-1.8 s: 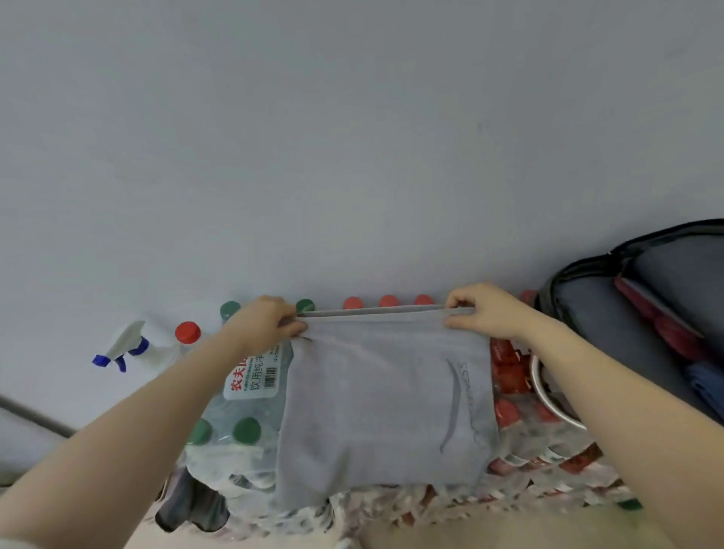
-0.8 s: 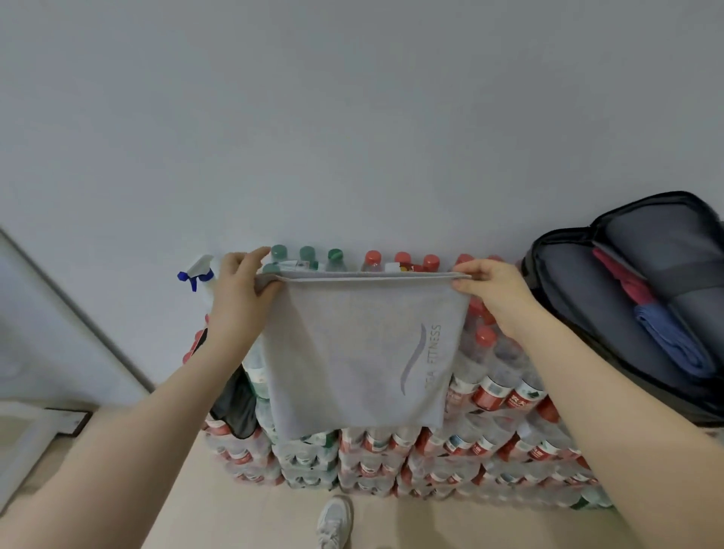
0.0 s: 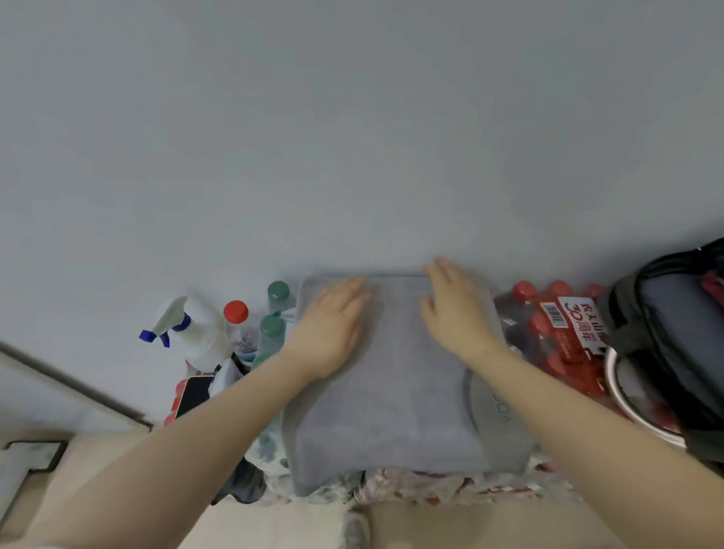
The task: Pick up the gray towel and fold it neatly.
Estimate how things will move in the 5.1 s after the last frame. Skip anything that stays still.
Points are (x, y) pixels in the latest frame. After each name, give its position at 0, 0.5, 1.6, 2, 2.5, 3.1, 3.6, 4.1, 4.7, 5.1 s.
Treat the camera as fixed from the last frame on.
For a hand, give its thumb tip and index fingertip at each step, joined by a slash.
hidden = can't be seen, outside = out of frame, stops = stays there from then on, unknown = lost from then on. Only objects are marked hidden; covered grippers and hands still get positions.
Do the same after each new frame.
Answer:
gray towel: (396, 379) (401, 383) (403, 398) (412, 430) (432, 450) (403, 361) (392, 349) (394, 350) (380, 346) (427, 347)
left hand: (354, 323)/(363, 298) (317, 393)/(296, 351) (283, 500)/(295, 501) (268, 524)/(269, 504) (276, 525)/(296, 442) (312, 310)/(288, 332) (305, 291)/(295, 298) (375, 353)/(353, 293) (464, 367)/(429, 301) (515, 360)/(475, 307)
right hand: (423, 295)/(427, 263) (477, 382)/(485, 341) (500, 444)/(483, 448) (525, 487)/(528, 487) (592, 441)/(583, 420) (482, 295)/(486, 307) (479, 287)/(480, 284) (420, 315)/(428, 283) (471, 333)/(484, 319) (515, 311)/(506, 301)

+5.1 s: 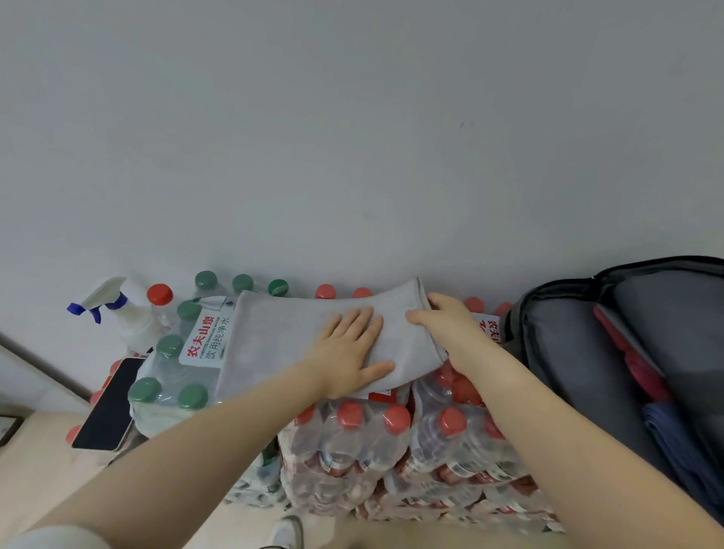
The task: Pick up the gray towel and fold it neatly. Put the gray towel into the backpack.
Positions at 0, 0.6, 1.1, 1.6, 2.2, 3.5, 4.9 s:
gray towel: (322, 342) (306, 342) (301, 336) (344, 340) (361, 342) (603, 384) (635, 365)
left hand: (398, 361)/(380, 311) (261, 323)/(237, 315) (276, 320)/(265, 328) (347, 328)/(349, 328) (351, 388)/(372, 298) (605, 338)/(614, 283) (655, 420)/(597, 352)
right hand: (407, 316)/(402, 306) (305, 325)/(326, 318) (303, 338)/(331, 303) (360, 317)/(384, 305) (363, 353)/(398, 320) (670, 392)/(718, 341) (651, 400)/(697, 370)

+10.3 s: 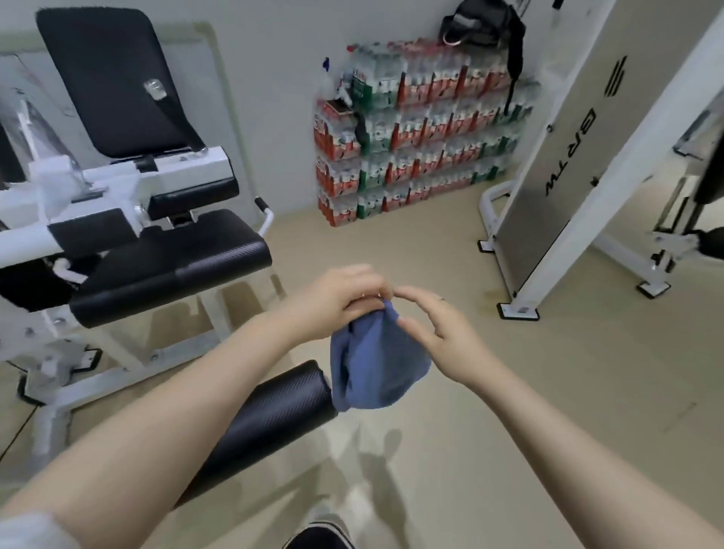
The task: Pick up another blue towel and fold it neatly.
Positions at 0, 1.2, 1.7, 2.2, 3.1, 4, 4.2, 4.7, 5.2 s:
blue towel: (376, 357) (446, 169) (427, 103) (408, 70) (386, 76) (391, 63) (394, 58) (402, 71) (403, 73)
left hand: (384, 296)/(390, 298) (447, 93)/(445, 98) (405, 54)/(408, 61) (383, 16)/(384, 21) (408, 41)/(407, 48) (436, 37)/(425, 36) (434, 35)/(422, 29) (453, 32)/(452, 33) (381, 42)/(383, 41)
right hand: (396, 313)/(384, 288) (478, 109)/(475, 115) (464, 68)/(462, 71) (433, 24)/(438, 29) (414, 40)/(412, 39) (425, 13)/(423, 10) (430, 9)/(429, 6) (443, 13)/(441, 17) (387, 28)/(383, 34)

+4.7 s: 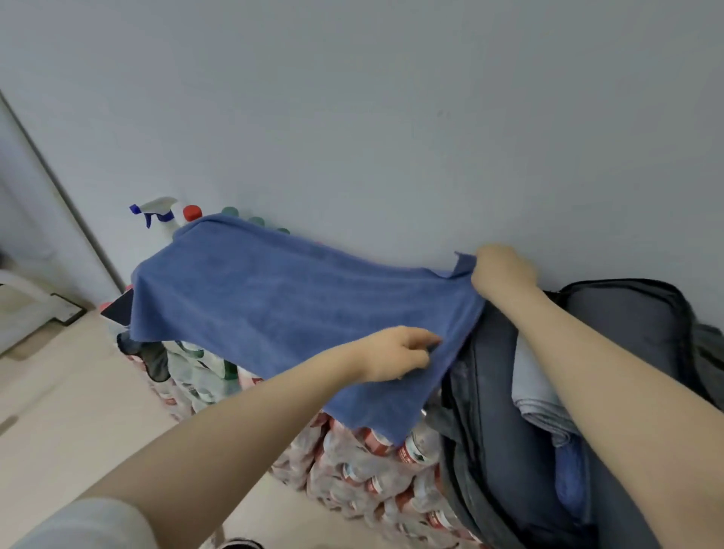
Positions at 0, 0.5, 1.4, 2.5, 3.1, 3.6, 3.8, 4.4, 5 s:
blue towel: (311, 315) (263, 315) (203, 267) (230, 282) (299, 335) (301, 325) (300, 325) (297, 324) (298, 306)
left hand: (425, 357)/(442, 349) (148, 249)/(171, 248) (133, 208)/(147, 219) (180, 195)/(198, 190) (328, 300)/(337, 311) (362, 284)/(365, 282) (357, 276)/(362, 278) (365, 270)/(364, 273) (384, 262)/(386, 265)
right hand: (487, 267)/(483, 268) (231, 221)/(229, 226) (208, 178)/(199, 174) (255, 167)/(250, 168) (395, 290)/(374, 293) (377, 268)/(377, 270) (403, 280)/(403, 280) (394, 291)/(406, 280) (418, 286)/(400, 270)

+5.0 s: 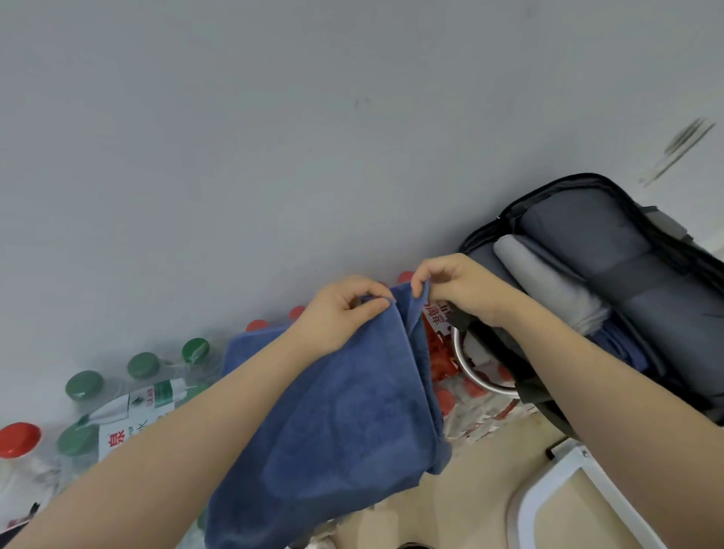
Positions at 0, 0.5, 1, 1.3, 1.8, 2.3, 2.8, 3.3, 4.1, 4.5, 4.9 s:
blue towel: (339, 419) (339, 431) (330, 415) (338, 416) (395, 530) outside (276, 477) (266, 437) (272, 437) (271, 475) (274, 454)
left hand: (385, 300)/(396, 303) (393, 303)/(391, 296) (296, 327)/(269, 346) (230, 335)/(210, 360) (210, 548)/outside outside (72, 444)/(60, 456) (118, 356)/(114, 333) (183, 435)/(141, 391) outside outside
right hand: (425, 296)/(414, 298) (392, 310)/(390, 305) (399, 281)/(412, 282) (422, 271)/(444, 279) (498, 385)/(543, 405) (482, 457)/(479, 457) (371, 330)/(349, 327) (328, 304)/(326, 285) (328, 363)/(339, 322) (404, 467)/(408, 423) (400, 470)/(392, 450)

